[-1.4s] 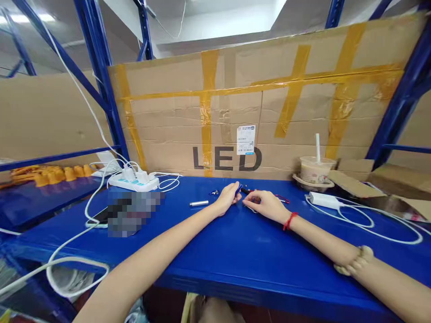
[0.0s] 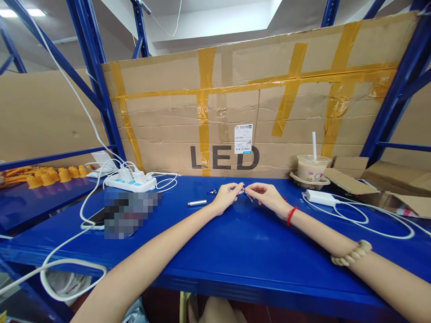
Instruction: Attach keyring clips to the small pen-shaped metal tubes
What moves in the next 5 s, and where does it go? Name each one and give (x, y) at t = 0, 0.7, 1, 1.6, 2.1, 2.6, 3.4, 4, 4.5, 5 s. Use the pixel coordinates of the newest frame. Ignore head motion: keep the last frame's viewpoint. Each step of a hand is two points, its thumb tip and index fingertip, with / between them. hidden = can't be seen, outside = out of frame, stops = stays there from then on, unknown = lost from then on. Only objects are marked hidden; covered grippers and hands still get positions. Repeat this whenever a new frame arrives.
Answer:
silver keyring clip: (248, 195) (243, 197) (244, 199) (244, 204) (243, 203) (248, 196) (244, 191) stops
right hand: (244, 189)/(244, 192) (245, 191)/(244, 190) (246, 195)/(247, 195) (244, 200)/(250, 202) (244, 198)/(250, 202) (245, 190)/(248, 194) (246, 189)/(243, 186) stops

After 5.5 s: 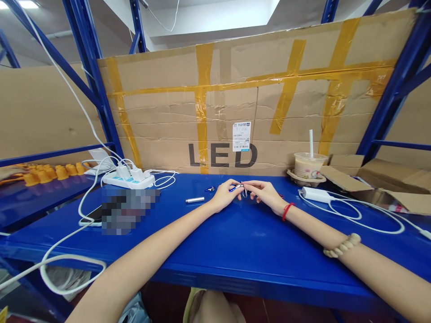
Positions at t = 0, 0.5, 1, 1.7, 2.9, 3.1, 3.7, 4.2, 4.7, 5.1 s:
right hand: (244, 186)/(240, 184) (245, 187)/(243, 187) (242, 198)/(244, 197) (246, 180)/(249, 186) (246, 184)/(246, 188) (247, 183)/(247, 190) (245, 184)/(245, 182) (249, 185)/(245, 186) (249, 189)/(251, 193) (247, 191)/(253, 194)

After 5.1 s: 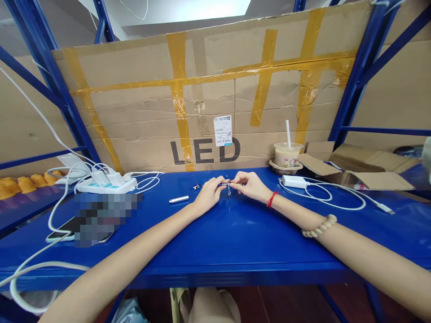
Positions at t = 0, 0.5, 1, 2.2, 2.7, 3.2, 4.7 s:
left hand: (226, 185)/(228, 186) (225, 182)/(230, 178) (223, 182)/(229, 176) (228, 187)/(232, 187) (226, 188)/(230, 185) (224, 191)/(231, 185) (213, 173)/(217, 174)
right hand: (228, 185)/(234, 188) (228, 181)/(229, 182) (226, 183)/(224, 183) (225, 178)/(219, 174) (222, 180)/(218, 179) (219, 187)/(230, 198) (221, 186)/(218, 189)

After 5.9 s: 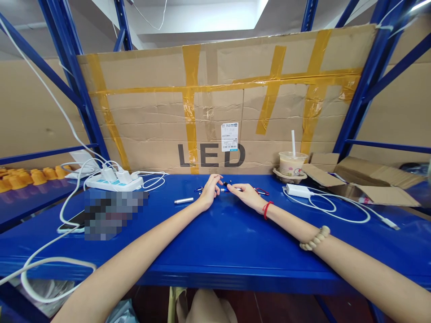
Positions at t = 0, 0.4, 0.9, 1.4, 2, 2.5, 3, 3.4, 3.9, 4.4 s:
blue metal tube: (224, 189) (222, 189) (223, 190) (224, 190) (226, 188) (227, 184) (207, 174) hidden hidden hidden
silver keyring clip: hidden hidden hidden hidden hidden hidden hidden (230, 197) (224, 196) (240, 193)
left hand: (218, 176)/(223, 178) (219, 177)/(223, 178) (219, 177)/(223, 179) (219, 177)/(223, 179) (220, 177)/(225, 182) (225, 183)/(228, 182) (208, 175)/(207, 167) (203, 171)/(207, 174) (201, 189)/(199, 194) (203, 191)/(200, 188)
right hand: (227, 185)/(228, 195) (227, 187)/(227, 195) (225, 188)/(226, 195) (226, 187)/(228, 196) (231, 182)/(229, 195) (233, 185)/(228, 190) (230, 198)/(229, 192) (229, 199)/(226, 193) (227, 199)/(223, 194) (234, 192)/(230, 187)

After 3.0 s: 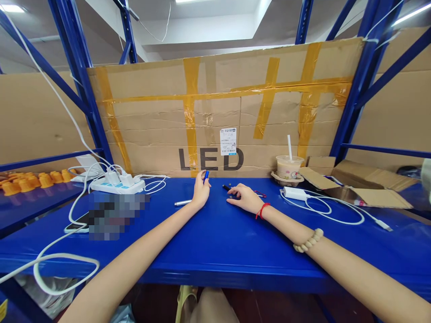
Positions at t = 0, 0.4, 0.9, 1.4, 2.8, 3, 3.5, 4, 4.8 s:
blue metal tube: (206, 177) hidden hidden hidden (187, 198) stops
black metal tube: (228, 188) (228, 188) (228, 188) (228, 189) (226, 195) (220, 185) (223, 189) (226, 191) (222, 189)
red metal tube: hidden hidden (251, 192) (251, 192) (251, 192) (247, 191) (238, 189) (236, 189) (234, 189)
left hand: (207, 178)/(206, 170) (202, 174)/(206, 177) (200, 191)/(198, 196) (202, 194)/(199, 191) (227, 199)/(225, 197) (220, 188)/(222, 186) (226, 191)/(225, 188) (230, 195)/(227, 191) (225, 190)/(223, 186)
right hand: (228, 200)/(227, 194) (227, 201)/(224, 196) (225, 201)/(222, 197) (232, 194)/(228, 190) (227, 198)/(223, 194) (235, 182)/(232, 178) (241, 185)/(244, 187) (239, 196)/(241, 193) (235, 196)/(236, 192)

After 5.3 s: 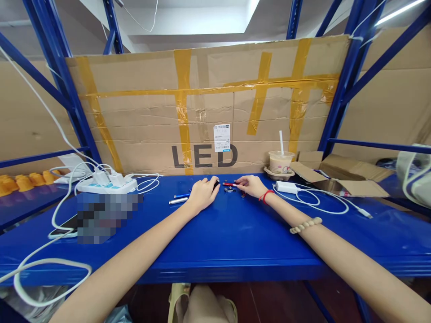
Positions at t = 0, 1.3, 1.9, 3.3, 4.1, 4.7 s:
black metal tube: (216, 184) (222, 191) (222, 189) (219, 187) stops
left hand: (219, 184)/(217, 181) (227, 195)/(223, 192) (224, 193)/(222, 190) (222, 189)/(224, 184) (224, 189)/(221, 184) (222, 189)/(224, 181)
right hand: (238, 187)/(235, 184) (235, 196)/(235, 196) (226, 190)/(228, 191) (234, 191)/(232, 189) (238, 183)/(236, 181) (226, 195)/(223, 193)

